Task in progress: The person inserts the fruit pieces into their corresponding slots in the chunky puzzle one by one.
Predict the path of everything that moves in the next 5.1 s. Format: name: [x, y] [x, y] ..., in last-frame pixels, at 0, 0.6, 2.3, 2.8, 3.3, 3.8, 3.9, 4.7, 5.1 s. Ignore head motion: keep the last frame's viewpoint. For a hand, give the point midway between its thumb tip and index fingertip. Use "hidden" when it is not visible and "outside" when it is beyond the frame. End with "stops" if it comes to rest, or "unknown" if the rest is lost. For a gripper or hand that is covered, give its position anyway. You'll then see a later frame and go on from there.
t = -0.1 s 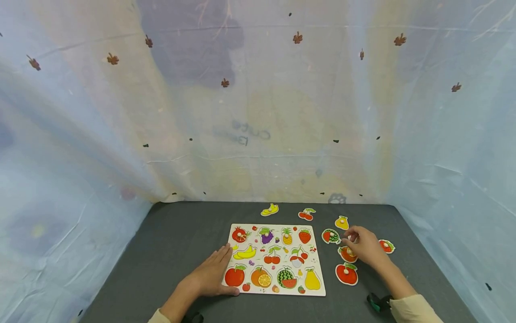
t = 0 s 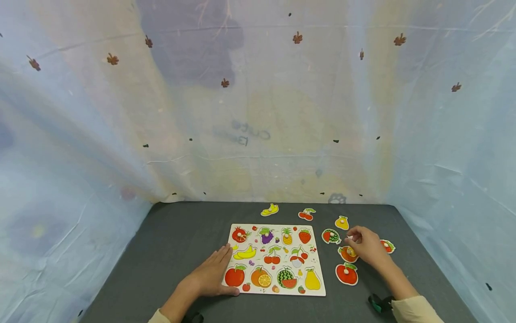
red strawberry puzzle piece: [387, 246] hidden [385, 247] [385, 246] [382, 245] [372, 241] [368, 239] [345, 235] [335, 234]
right hand: [344, 241] [371, 240] [388, 249] [387, 248] [384, 247] [372, 242] [369, 241] [345, 237] [335, 237]

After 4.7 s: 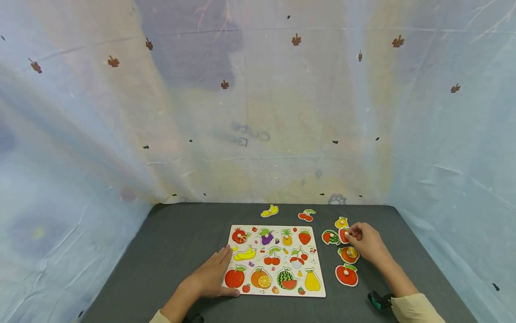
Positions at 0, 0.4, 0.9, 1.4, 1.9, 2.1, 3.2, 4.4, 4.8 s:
red strawberry puzzle piece: [345, 235] [335, 235] [325, 235] [317, 234] [308, 236] stops
right hand: [345, 238] [335, 237] [324, 237] [316, 236] [307, 237] [305, 237] stops

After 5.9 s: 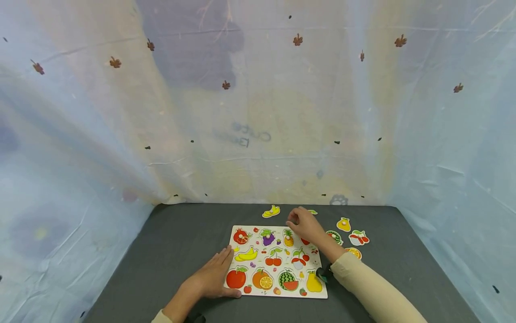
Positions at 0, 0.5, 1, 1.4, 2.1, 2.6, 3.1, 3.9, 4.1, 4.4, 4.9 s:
yellow banana puzzle piece: [272, 212] [272, 212] [272, 212] [271, 212] [270, 212] [270, 214] [270, 216] [265, 223] [262, 228] [261, 233] [256, 246]
right hand: [285, 224] [275, 218] [272, 215] [270, 213] [268, 214] [267, 215] [268, 217] [263, 225] [262, 228] [260, 235] [256, 246]

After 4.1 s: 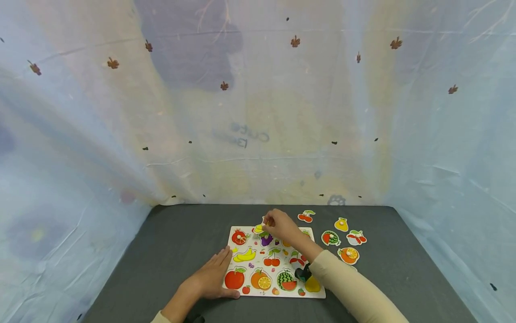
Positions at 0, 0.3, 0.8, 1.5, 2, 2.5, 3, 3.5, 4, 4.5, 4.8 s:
yellow banana puzzle piece: [260, 228] [259, 234] [254, 246] [247, 254] stops
right hand: [260, 229] [259, 235] [254, 247] [248, 253] [245, 255] [243, 257] [241, 258] [242, 258] [242, 258] [247, 256] [251, 251]

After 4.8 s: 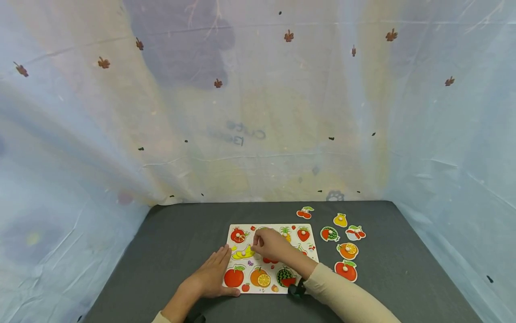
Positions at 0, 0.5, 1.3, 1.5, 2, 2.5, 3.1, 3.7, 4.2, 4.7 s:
right hand: [250, 249] [260, 240] [282, 224] [287, 221] [297, 213] stops

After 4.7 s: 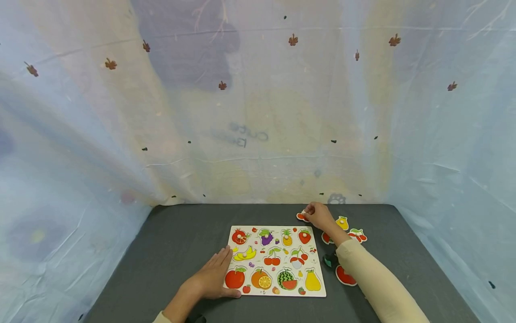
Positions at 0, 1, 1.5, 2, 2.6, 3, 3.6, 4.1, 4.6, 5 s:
red cherry puzzle piece: [304, 215] [297, 217] [293, 220] [290, 224] [286, 232] [282, 238] [277, 248] [273, 256] stops
right hand: [302, 215] [295, 217] [291, 220] [287, 224] [282, 232] [278, 239] [273, 248] [269, 254] stops

